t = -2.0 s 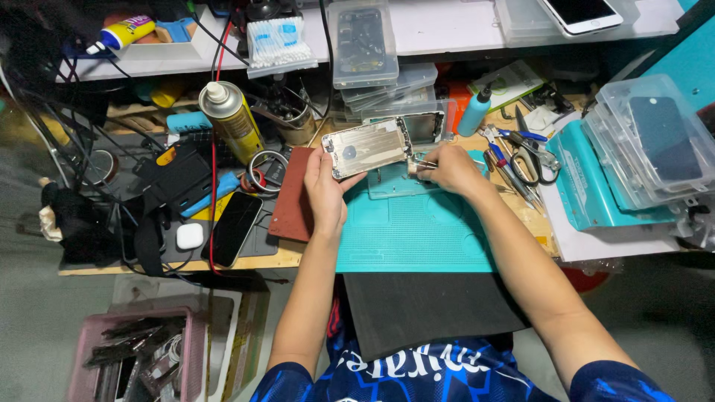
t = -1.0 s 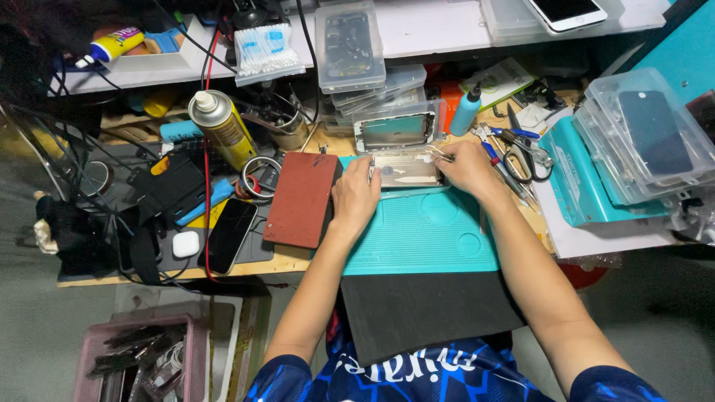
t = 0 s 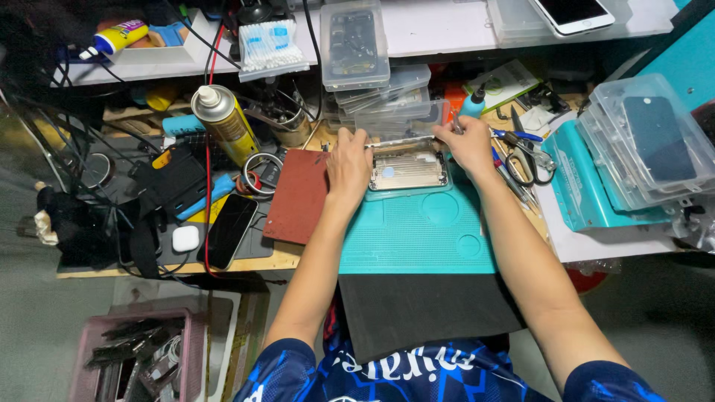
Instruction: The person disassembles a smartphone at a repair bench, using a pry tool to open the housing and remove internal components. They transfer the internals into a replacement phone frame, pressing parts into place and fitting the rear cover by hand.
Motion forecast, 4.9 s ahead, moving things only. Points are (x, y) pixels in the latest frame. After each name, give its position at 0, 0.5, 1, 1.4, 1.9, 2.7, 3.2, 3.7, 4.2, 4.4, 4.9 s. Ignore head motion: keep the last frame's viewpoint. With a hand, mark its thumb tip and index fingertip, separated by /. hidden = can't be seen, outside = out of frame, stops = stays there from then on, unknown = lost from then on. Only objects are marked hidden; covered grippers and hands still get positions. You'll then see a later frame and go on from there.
white-bezel phone screen: (400, 142) (404, 170) (406, 178) (410, 177) (410, 177) (410, 177) (403, 182) (302, 191) (284, 205) stops
clear hinged plastic case: (407, 185) (407, 185) (407, 185) (410, 184) (408, 182) (411, 178) (404, 180) (311, 188) (295, 201) stops
metal tweezers: (456, 124) (456, 158) (450, 169) (460, 145) (458, 143) (446, 177) (445, 180) (367, 182) (334, 187) stops
white tape rings: (264, 173) (264, 173) (264, 173) (264, 173) (264, 173) (264, 173) (264, 173) (264, 173) (263, 173) (265, 168) (259, 155)
left hand: (372, 150)/(365, 141) (378, 191)/(375, 186) (383, 197)/(375, 188) (371, 145)/(344, 120) (379, 149)/(373, 153) (412, 211)/(406, 184) (409, 211)/(399, 183) (333, 208)/(287, 170) (239, 180)/(219, 184) (238, 177)/(224, 178) (247, 159)/(238, 159)
right hand: (432, 125)/(443, 136) (441, 168)/(450, 161) (440, 180)/(453, 169) (445, 145)/(457, 138) (439, 145)/(450, 146) (445, 189)/(442, 177) (436, 191)/(435, 183) (347, 190)/(352, 181) (312, 196)/(326, 206) (314, 195)/(320, 206) (319, 194)/(327, 205)

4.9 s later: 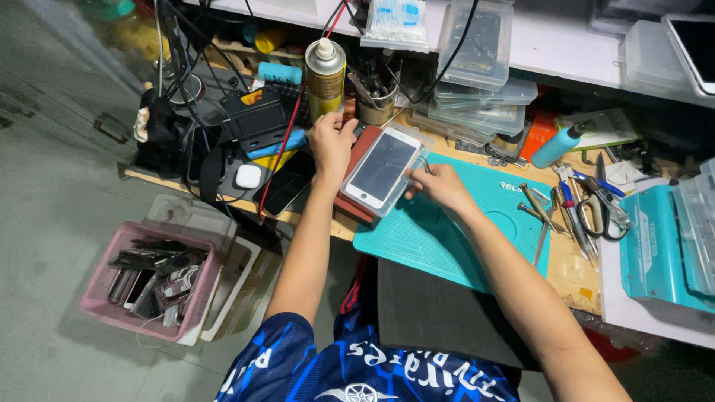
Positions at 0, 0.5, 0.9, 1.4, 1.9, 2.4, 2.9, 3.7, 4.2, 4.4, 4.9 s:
white-bezel phone screen: (383, 168) (379, 164) (378, 164) (378, 164) (370, 164) (359, 162) stops
clear hinged plastic case: (385, 170) (382, 168) (380, 167) (381, 168) (372, 167) (360, 164) stops
metal tweezers: (426, 166) (424, 165) (418, 165) (416, 167) (404, 167) (391, 159) stops
yellow spray can: (325, 82) (325, 82) (325, 82) (325, 82) (325, 82) (325, 82) (325, 82) (303, 75) (308, 72) stops
left hand: (358, 115)/(349, 112) (350, 140)/(347, 132) (348, 142)/(342, 132) (358, 123)/(346, 115) (368, 145)/(375, 140) (352, 141)/(358, 128) (359, 137)/(346, 121) (323, 61)/(267, 36) (326, 54)/(278, 19) (315, 41)/(276, 20) (324, 51)/(267, 16)
right hand: (408, 171)/(411, 184) (403, 169)/(410, 183) (398, 168)/(402, 183) (397, 169)/(406, 187) (393, 173)/(395, 188) (374, 158)/(382, 178) (384, 160)/(390, 175) (381, 162)/(379, 173) stops

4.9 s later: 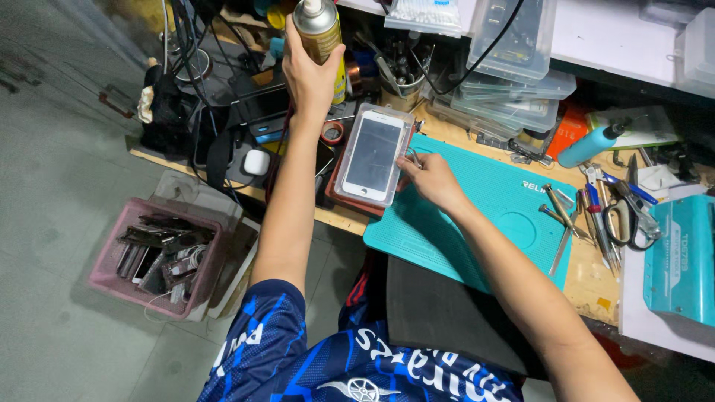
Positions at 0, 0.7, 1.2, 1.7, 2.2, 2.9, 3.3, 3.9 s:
metal tweezers: (414, 159) (416, 163) (422, 162) (597, 171) hidden hidden hidden (585, 178)
yellow spray can: (324, 51) (344, 58) stops
clear hinged plastic case: outside outside outside outside outside outside (562, 177) (519, 181)
black phone screen: hidden hidden hidden outside outside outside (577, 181) (530, 186)
left hand: (346, 36)/outside (373, 63)/(322, 22) (378, 139)/(354, 114) (553, 170)/(556, 143) outside outside/(707, 227) (532, 189)/(530, 219) (518, 173)/(522, 194)
right hand: (399, 160)/(397, 171) (401, 163)/(401, 176) (404, 171)/(412, 165) (581, 162)/(565, 157) outside outside (568, 223)/(610, 152) (560, 191)/(568, 174)

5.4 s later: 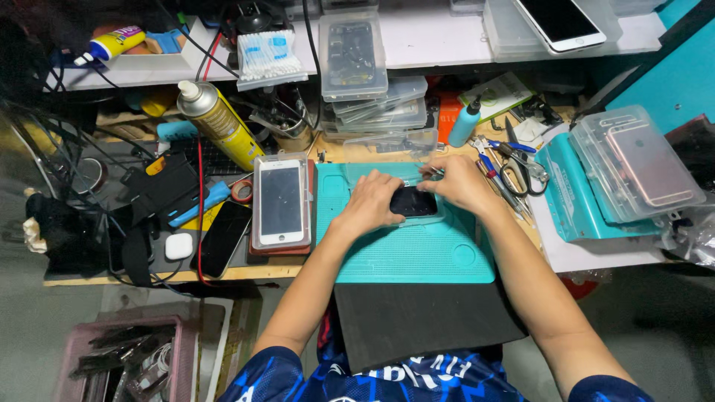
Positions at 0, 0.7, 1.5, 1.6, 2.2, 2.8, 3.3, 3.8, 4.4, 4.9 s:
metal tweezers: (435, 172) (434, 181) (444, 169) (443, 167) (447, 158) (450, 162) (417, 184) (421, 175) (414, 176) (407, 173)
black phone screen: (407, 201) (405, 198) (404, 188) (403, 187) (399, 181) (406, 184) (408, 192) (400, 180) (388, 185) (388, 184)
silver phone rear housing: hidden hidden (406, 197) (405, 196) (404, 188) (407, 193) (401, 192) (395, 191) (386, 193) (383, 193)
left hand: (399, 221)/(399, 187) (399, 219)/(398, 182) (398, 210)/(386, 173) (400, 211)/(387, 175) (398, 200)/(387, 173) (402, 206)/(390, 174) (403, 213)/(398, 170) (398, 201)/(378, 155) (389, 204)/(378, 165) (387, 207)/(377, 168)
right hand: (421, 188)/(423, 170) (425, 207)/(426, 179) (431, 175)/(431, 181) (431, 173)/(429, 179) (428, 172)/(426, 160) (428, 193)/(431, 158) (421, 213)/(412, 173) (410, 209)/(412, 170) (401, 206)/(397, 173) (396, 211)/(390, 171)

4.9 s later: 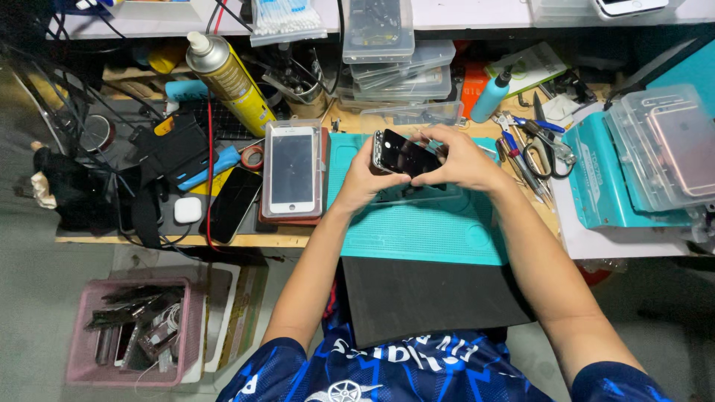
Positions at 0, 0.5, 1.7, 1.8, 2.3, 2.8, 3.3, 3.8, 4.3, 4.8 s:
metal tweezers: (431, 145) (453, 127) (476, 139) (474, 141) (459, 137) (469, 139) (431, 122) (417, 120) (467, 159) (443, 166)
black phone screen: (411, 155) (436, 133) (440, 151) (441, 149) (431, 149) (437, 153) (407, 130) (401, 138) (412, 136) (412, 136)
silver phone rear housing: (402, 165) (400, 167) (413, 179) stops
bunch of small phone internal parts: hidden (408, 170) (416, 178) (416, 178) (416, 178) (416, 178) (416, 178) (416, 178) (426, 178) (418, 177)
left hand: (407, 180)/(398, 138) (401, 185)/(387, 141) (416, 141)/(420, 130) (418, 142)/(419, 127) (396, 148)/(398, 141) (406, 147)/(404, 142) (384, 153)/(372, 131) (383, 166)/(378, 152) (415, 186)/(406, 169) (400, 191)/(399, 162)
right hand: (417, 185)/(413, 142) (439, 149)/(432, 126) (459, 154)/(460, 144) (461, 155)/(461, 140) (447, 147)/(450, 138) (452, 150)/(459, 139) (428, 128)/(427, 121) (419, 125)/(420, 116) (459, 172)/(462, 158) (437, 189)/(445, 161)

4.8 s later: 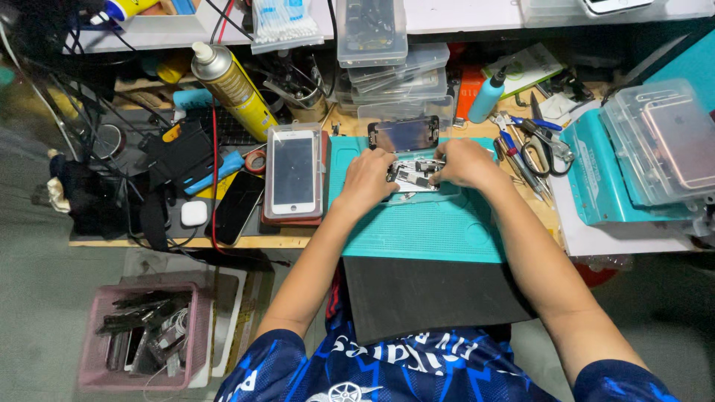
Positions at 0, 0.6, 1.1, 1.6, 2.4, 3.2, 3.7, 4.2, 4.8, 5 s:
metal tweezers: (438, 163) (447, 154) (454, 140) (449, 159) (463, 136) (473, 118) (449, 131) (457, 122) (459, 139) (439, 147)
silver phone rear housing: (411, 175) (411, 177) (410, 156) (412, 178) (414, 166) (411, 138) (378, 136) (373, 136) (349, 156) (337, 158)
bunch of small phone internal parts: (413, 174) (418, 176) (400, 184) stops
left hand: (396, 188)/(394, 161) (405, 181)/(401, 158) (395, 151)/(394, 148) (406, 198)/(404, 174) (408, 188)/(410, 144) (362, 123)/(388, 130) (382, 166)/(369, 98) (372, 164)/(371, 103) (352, 144)/(366, 126) (335, 144)/(351, 129)
right hand: (432, 186)/(440, 158) (436, 178)/(440, 161) (436, 161)/(440, 146) (437, 178)/(441, 170) (446, 148)/(456, 144) (450, 127)/(454, 129) (431, 136)/(433, 152) (442, 125)/(427, 130) (448, 142)/(452, 124) (431, 158)/(434, 148)

